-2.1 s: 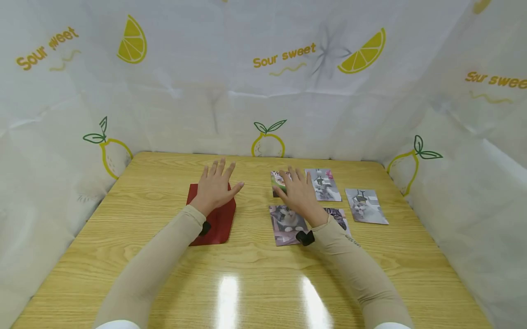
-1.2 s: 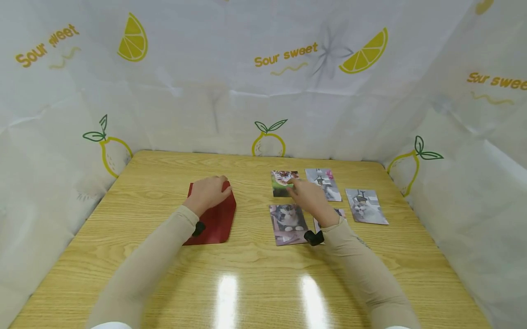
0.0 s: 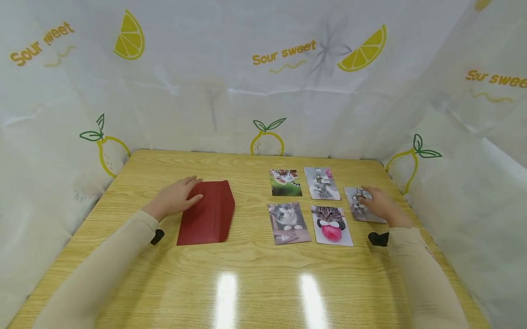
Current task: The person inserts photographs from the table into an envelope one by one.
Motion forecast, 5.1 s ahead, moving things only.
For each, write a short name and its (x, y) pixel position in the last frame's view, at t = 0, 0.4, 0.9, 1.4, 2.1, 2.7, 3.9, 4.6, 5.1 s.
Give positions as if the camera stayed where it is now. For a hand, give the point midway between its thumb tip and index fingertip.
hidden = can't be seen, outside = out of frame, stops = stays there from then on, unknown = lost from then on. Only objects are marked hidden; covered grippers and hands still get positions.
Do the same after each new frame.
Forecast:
red envelope: (206, 212) (206, 212) (205, 212) (205, 213) (206, 211) (222, 209) (243, 208) stops
left hand: (207, 189) (212, 199) unknown

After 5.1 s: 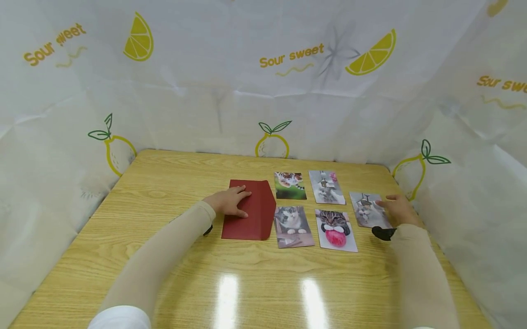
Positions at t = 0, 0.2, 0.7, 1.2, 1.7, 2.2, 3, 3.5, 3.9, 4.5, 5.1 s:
pale grey cat photograph: (371, 210) (369, 210) (369, 209) (367, 207) (359, 186) (354, 175) (314, 175) (284, 196) (277, 209) (274, 215) (273, 215)
right hand: (390, 199) (388, 202) (385, 207) (387, 199) (380, 176) (379, 165) (340, 167) (306, 187) (297, 198) (294, 204) (294, 204)

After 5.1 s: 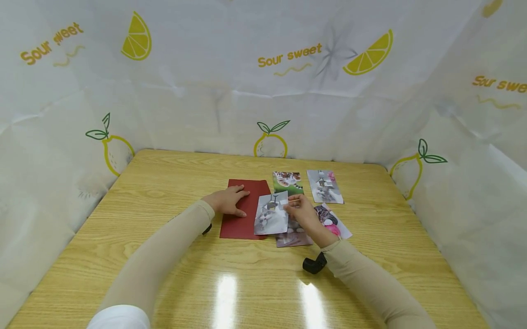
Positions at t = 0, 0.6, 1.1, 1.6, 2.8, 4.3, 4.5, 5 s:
pale grey cat photograph: (272, 214) (271, 213) (271, 214) (271, 213) (268, 211) (262, 211) stops
right hand: (293, 203) (291, 202) (290, 207) (290, 207) (285, 202) (274, 202) (272, 203) (267, 204)

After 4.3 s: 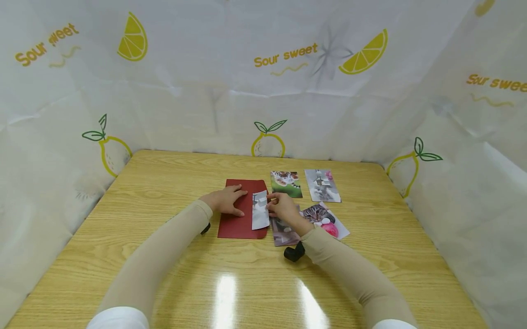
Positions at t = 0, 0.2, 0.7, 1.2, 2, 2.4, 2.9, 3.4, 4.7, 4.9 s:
right hand: (272, 201) (270, 203) (265, 204) (261, 205) (260, 206) (259, 206) (263, 198) (299, 183) (334, 209) (333, 212)

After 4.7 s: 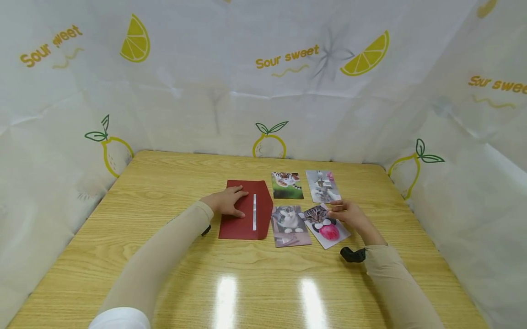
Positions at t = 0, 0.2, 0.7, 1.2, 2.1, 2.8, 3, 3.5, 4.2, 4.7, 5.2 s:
photograph of tabby cat with pink yarn: (325, 226) (325, 226) (325, 225) (327, 224) (320, 209) (292, 198) (287, 197) (279, 201) (276, 205) stops
right hand: (336, 210) (334, 213) (334, 214) (339, 210) (337, 194) (315, 188) (309, 188) (301, 192) (296, 195) stops

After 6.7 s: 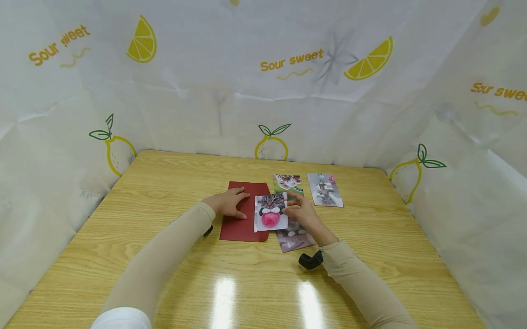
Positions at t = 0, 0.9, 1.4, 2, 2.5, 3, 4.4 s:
photograph of tabby cat with pink yarn: (271, 212) (268, 212) (268, 213) (267, 213) (264, 213) stops
right hand: (291, 201) (286, 202) (286, 202) (285, 202) (279, 202) (276, 205) (270, 205)

